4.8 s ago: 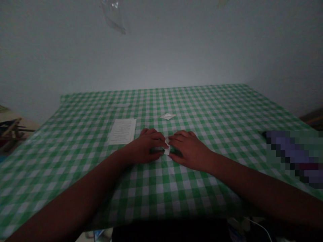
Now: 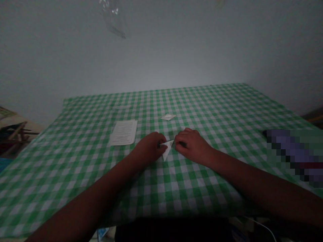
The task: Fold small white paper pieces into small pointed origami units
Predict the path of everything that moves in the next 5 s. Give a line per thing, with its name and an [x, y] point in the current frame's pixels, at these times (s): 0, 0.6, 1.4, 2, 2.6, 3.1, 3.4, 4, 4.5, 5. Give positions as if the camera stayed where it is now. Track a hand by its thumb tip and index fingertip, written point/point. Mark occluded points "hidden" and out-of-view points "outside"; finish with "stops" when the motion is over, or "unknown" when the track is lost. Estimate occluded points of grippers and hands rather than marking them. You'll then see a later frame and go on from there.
small folded white paper: [167, 149] [168, 144] [170, 142] [170, 140] [170, 142] [170, 143] [169, 143] [170, 140] stops
left hand: [166, 147]/[166, 145] [166, 140]/[165, 138] [165, 138]/[164, 136] [171, 150]/[168, 139] [168, 147]/[169, 137] [166, 145]/[169, 136] [166, 145]/[167, 136] [164, 139]/[165, 135] [164, 144]/[164, 137] [166, 144]/[164, 136]
right hand: [177, 145]/[178, 148] [170, 158]/[166, 133] [172, 146]/[169, 142] [172, 147]/[170, 142] [173, 143]/[171, 136] [177, 145]/[167, 132] [178, 145]/[166, 136] [172, 152]/[171, 131] [175, 150]/[172, 131] [175, 150]/[172, 128]

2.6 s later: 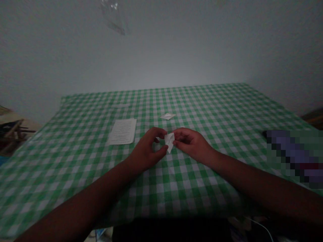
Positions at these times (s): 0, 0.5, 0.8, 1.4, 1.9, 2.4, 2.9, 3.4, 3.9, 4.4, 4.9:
left hand: [167, 147]/[168, 137] [166, 145]/[168, 136] [165, 144]/[167, 135] [164, 139]/[164, 134] [163, 144]/[163, 137] [165, 143]/[163, 135] [162, 139]/[163, 136] [163, 139]/[162, 139] [163, 139]/[162, 140] [164, 140]/[164, 143] [165, 142]/[164, 144]
right hand: [172, 143]/[170, 136] [177, 145]/[167, 131] [178, 145]/[165, 136] [171, 152]/[170, 130] [174, 150]/[171, 131] [175, 150]/[171, 128] [175, 151]/[170, 129] [175, 150]/[169, 131] [175, 148]/[171, 136] [175, 144]/[171, 139] [176, 142]/[174, 137]

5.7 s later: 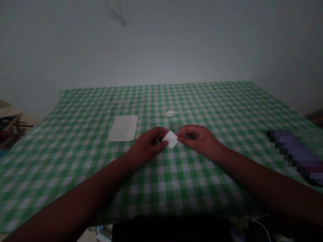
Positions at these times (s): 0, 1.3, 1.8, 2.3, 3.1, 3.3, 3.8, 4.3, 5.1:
small folded white paper: [171, 139] [171, 143] [171, 143] [172, 144] [172, 141] [173, 140] [173, 144] [173, 149] [174, 149]
left hand: [167, 143]/[169, 135] [172, 144]/[169, 139] [171, 145]/[169, 141] [172, 146]/[170, 142] [171, 145]/[168, 143] [169, 144]/[166, 142] [163, 142]/[165, 137] [171, 150]/[174, 150] [166, 153]/[176, 151]
right hand: [178, 139]/[176, 137] [177, 144]/[177, 143] [177, 146]/[177, 145] [176, 146]/[178, 145] [177, 140]/[179, 143] [178, 138]/[180, 141] [179, 142]/[181, 145] [178, 146]/[179, 147] [181, 142]/[182, 144]

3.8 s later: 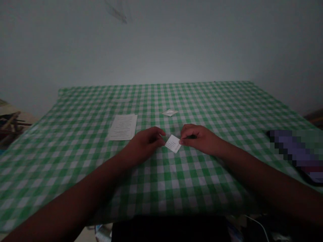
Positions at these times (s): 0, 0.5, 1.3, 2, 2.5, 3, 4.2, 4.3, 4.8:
left hand: [163, 142]/[165, 137] [171, 150]/[173, 149] [166, 153]/[176, 151] [168, 146]/[173, 144] [164, 148]/[175, 142] [166, 147]/[174, 143] [168, 152]/[174, 144] stops
right hand: [179, 142]/[181, 145] [178, 146]/[179, 147] [181, 142]/[181, 144] [173, 146]/[175, 144] [177, 147]/[175, 143] [173, 147]/[175, 142] [172, 154]/[175, 143] [175, 153]/[175, 144] [173, 150]/[176, 143]

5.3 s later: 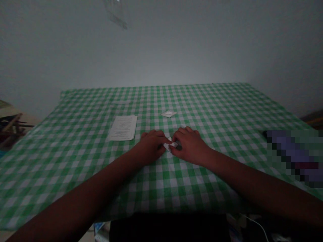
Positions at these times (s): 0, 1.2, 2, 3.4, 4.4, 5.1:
left hand: [163, 147]/[172, 144] [170, 155]/[173, 147] [171, 146]/[167, 150] [162, 148]/[172, 142] [170, 151]/[170, 143] [164, 147]/[172, 147]
right hand: [171, 147]/[174, 142] [175, 142]/[176, 146] [174, 145]/[178, 149] [172, 148]/[175, 148] [179, 143]/[178, 142] [176, 144]/[177, 145]

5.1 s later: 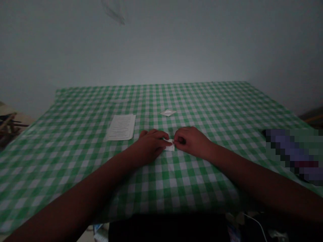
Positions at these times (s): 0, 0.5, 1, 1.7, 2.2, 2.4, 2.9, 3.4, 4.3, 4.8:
left hand: [164, 147]/[172, 147] [164, 147]/[172, 147] [163, 147]/[171, 147] [159, 153]/[172, 154] [169, 154]/[171, 154] [168, 155]/[171, 155] [167, 154]/[172, 154] [167, 154]/[171, 154] [163, 154]/[173, 153] [162, 153]/[174, 152]
right hand: [176, 144]/[177, 144] [176, 142]/[177, 143] [175, 152]/[180, 150] [173, 142]/[175, 142] [176, 143]/[179, 144] [176, 147]/[179, 148] [178, 151]/[179, 152] [177, 149]/[181, 147] [177, 143]/[177, 143] [173, 146]/[172, 144]

